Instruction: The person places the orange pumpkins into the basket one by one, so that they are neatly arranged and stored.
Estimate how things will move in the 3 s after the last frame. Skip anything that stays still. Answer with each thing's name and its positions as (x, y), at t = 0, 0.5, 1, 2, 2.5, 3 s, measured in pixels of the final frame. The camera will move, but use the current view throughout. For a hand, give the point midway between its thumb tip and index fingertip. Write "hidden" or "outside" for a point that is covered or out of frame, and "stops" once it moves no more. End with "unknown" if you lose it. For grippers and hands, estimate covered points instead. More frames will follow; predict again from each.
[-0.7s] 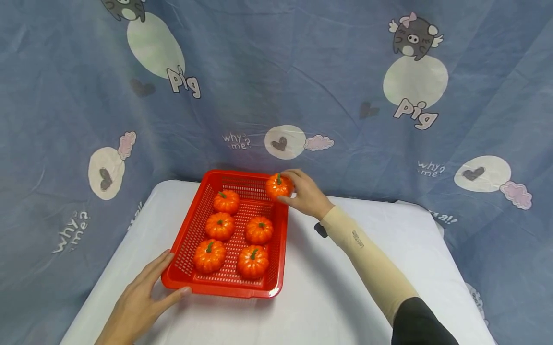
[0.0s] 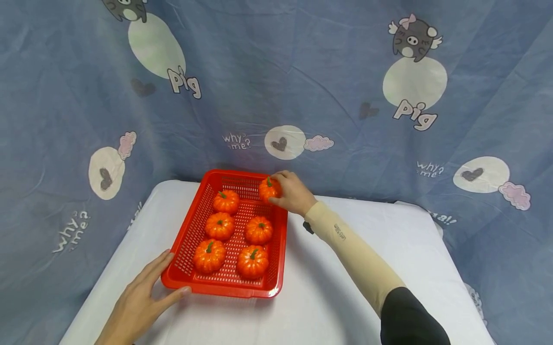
small orange pumpkin: (271, 190) (267, 196) (265, 203) stops
right hand: (261, 189) (259, 195) (255, 201) (255, 207) (258, 197) (295, 197)

